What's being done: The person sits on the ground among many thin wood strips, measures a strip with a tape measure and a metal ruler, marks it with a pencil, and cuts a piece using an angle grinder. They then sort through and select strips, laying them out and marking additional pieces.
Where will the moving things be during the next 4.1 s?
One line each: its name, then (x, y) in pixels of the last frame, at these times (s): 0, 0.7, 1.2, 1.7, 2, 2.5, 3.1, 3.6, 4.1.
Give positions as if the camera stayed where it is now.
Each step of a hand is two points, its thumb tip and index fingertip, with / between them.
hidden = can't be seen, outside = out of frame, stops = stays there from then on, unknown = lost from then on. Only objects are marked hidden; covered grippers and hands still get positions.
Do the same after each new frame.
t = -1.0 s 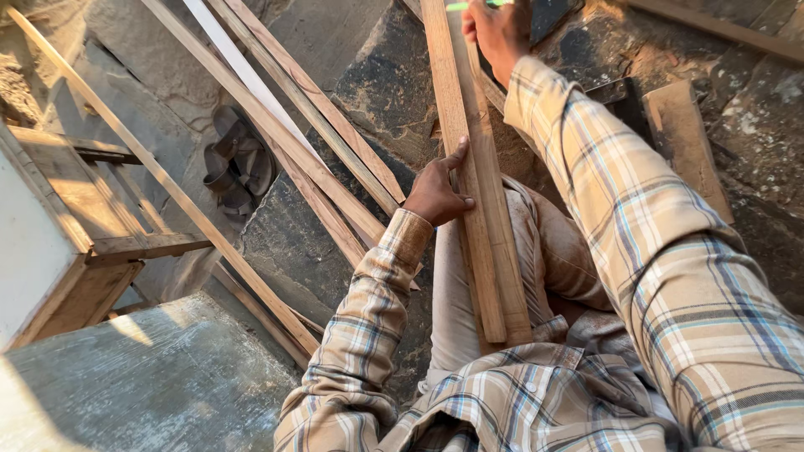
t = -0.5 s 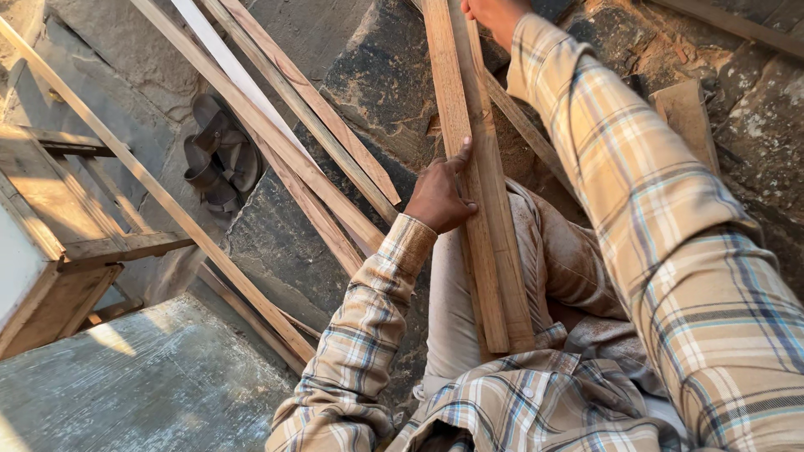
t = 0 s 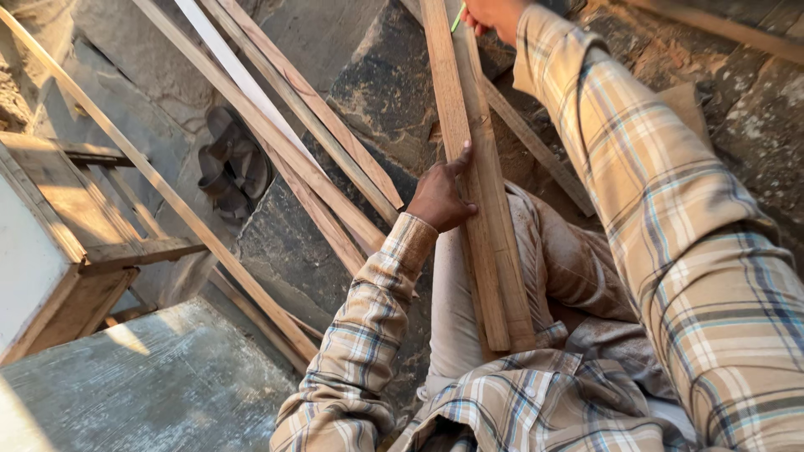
green pencil: (460, 15) (474, 18) (494, 147) (534, 332) (516, 260) (536, 351) (499, 326) (498, 354) (523, 352)
pair of long wooden strips: (464, 116) (464, 111) (465, 152) (477, 180) (475, 177) (478, 179) (477, 189) (475, 203) (479, 211)
left hand: (473, 210)/(466, 139) (469, 203)/(465, 137) (464, 197)/(457, 146) (458, 187)/(452, 165) (455, 189)/(450, 186) (463, 175)/(451, 175) (468, 181)/(455, 146) (464, 212)/(453, 156) (469, 212)/(455, 166)
right hand: outside/(448, 7) (462, 6)/(469, 23) (487, 140)/(490, 161) (513, 325)/(521, 332) (507, 256)/(512, 281) (523, 347)/(521, 336) (476, 339)/(494, 332) (485, 379)/(505, 367) (493, 394)/(517, 363)

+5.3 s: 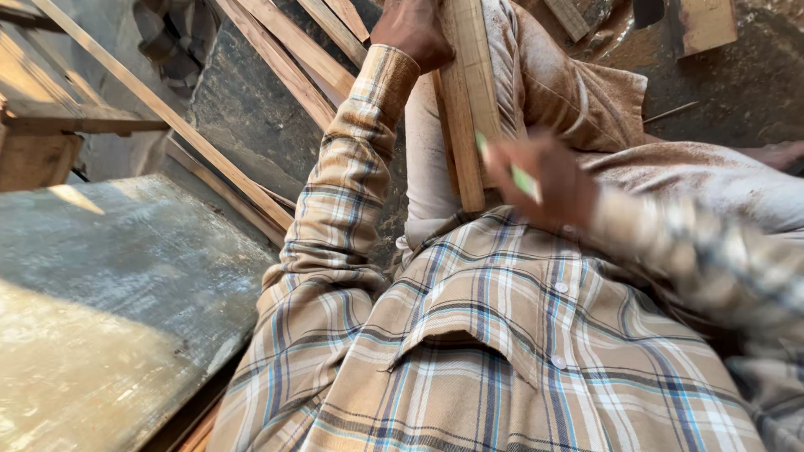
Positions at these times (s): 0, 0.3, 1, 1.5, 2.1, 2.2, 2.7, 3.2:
green pencil: (510, 169) (567, 119) outside hidden hidden hidden outside (795, 355)
pair of long wooden strips: (462, 28) (457, 18) (715, 51) (663, 98) (746, 149) (712, 197) (644, 262) (603, 184)
left hand: (433, 52)/(434, 6) (435, 40)/outside (724, 132)/(757, 110) (615, 1)/(628, 18) outside (579, 34)/(598, 11) (552, 186)/(563, 165) (572, 212)/(570, 209)
right hand: (484, 159)/(505, 182) (549, 123)/(539, 130) (738, 251)/(726, 259) (693, 350)/(687, 339) outside outside outside (722, 357)/(776, 331)

